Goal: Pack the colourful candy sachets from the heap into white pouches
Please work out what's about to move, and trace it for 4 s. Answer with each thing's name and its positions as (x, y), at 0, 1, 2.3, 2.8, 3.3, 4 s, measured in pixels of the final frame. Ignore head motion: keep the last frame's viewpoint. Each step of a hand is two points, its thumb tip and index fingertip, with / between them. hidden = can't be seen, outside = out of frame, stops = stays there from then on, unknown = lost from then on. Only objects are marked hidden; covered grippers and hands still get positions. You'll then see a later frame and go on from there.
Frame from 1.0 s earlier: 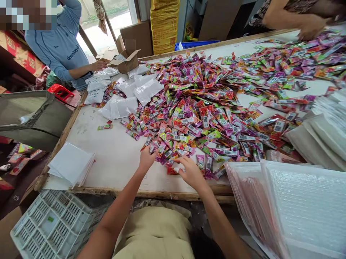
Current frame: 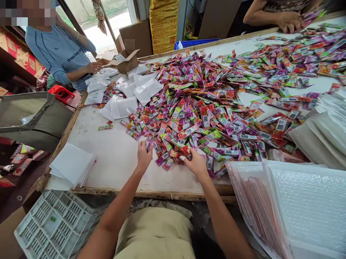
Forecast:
bunch of colourful candy sachets: (187, 153) (182, 153) (180, 160) (179, 160) (182, 157) (185, 159)
handful of purple and pink candy sachets: (148, 145) (145, 145) (151, 147) (150, 145) (151, 146) (156, 158)
left hand: (152, 145)/(151, 141) (151, 145)/(147, 147) (156, 150)/(152, 146) (154, 150)/(151, 147) (157, 149)/(154, 148) (163, 151)/(160, 157)
right hand: (181, 156)/(183, 153) (182, 159)/(182, 158) (180, 165)/(180, 158) (181, 164)/(180, 159) (176, 160)/(180, 151) (182, 161)/(183, 160)

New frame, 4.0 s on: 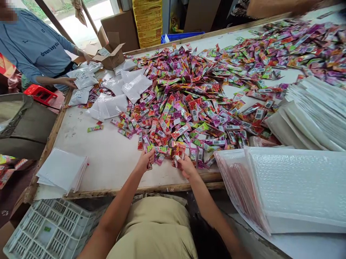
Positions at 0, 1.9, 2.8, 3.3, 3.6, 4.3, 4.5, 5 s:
bunch of colourful candy sachets: (178, 153) (195, 154) (179, 153) (169, 148) (167, 150) (171, 151) (176, 156) (157, 158)
handful of purple and pink candy sachets: (150, 155) (141, 153) (151, 153) (147, 143) (150, 127) (135, 146) (121, 149) (129, 147)
left hand: (156, 148)/(154, 154) (147, 158)/(149, 157) (158, 151)/(157, 151) (156, 145)/(151, 143) (157, 130)/(150, 126) (137, 139)/(135, 140) (124, 141)/(122, 143) unknown
right hand: (175, 156)/(177, 154) (179, 157)/(175, 148) (173, 154)/(172, 153) (166, 151)/(170, 149) (167, 154)/(169, 152) (164, 153)/(166, 151) (168, 158)/(170, 155) (157, 161)/(156, 157)

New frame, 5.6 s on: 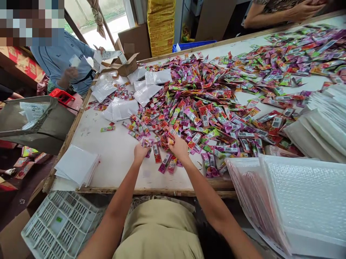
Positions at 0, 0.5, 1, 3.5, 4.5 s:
bunch of colourful candy sachets: (171, 140) (190, 151) (185, 142) hidden (173, 158)
handful of purple and pink candy sachets: (146, 146) (140, 142) (140, 135) (160, 143) (155, 161)
left hand: (151, 148)/(146, 147) (143, 132)/(140, 135) (146, 135)/(140, 135) (156, 145)/(157, 140) (165, 166)/(158, 155)
right hand: (170, 145)/(171, 140) (180, 150)/(182, 146) (178, 146)/(180, 143) unknown

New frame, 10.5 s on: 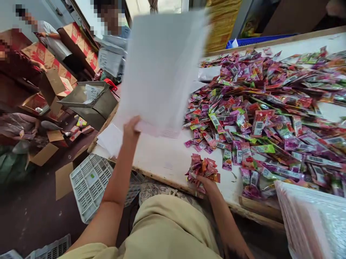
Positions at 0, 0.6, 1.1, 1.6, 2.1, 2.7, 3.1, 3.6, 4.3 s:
bunch of colourful candy sachets: (202, 171) (205, 172) (204, 170) (205, 168) (206, 166) (182, 160) (185, 150) hidden hidden
white padded pouch: hidden (112, 132) (111, 132) (108, 101) (165, 147) (166, 132) (163, 136) (171, 124) (173, 121)

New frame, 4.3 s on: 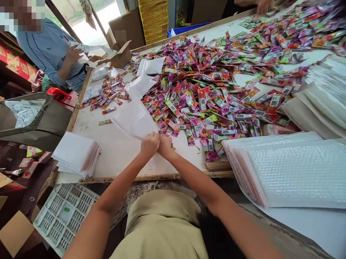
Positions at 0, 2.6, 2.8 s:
white padded pouch: (136, 121) (143, 143) (141, 144)
left hand: (155, 140)/(158, 139) (160, 154)/(159, 156) (157, 153)/(157, 154)
right hand: (159, 144)/(159, 142) (157, 166)/(157, 166) (155, 164)/(158, 155)

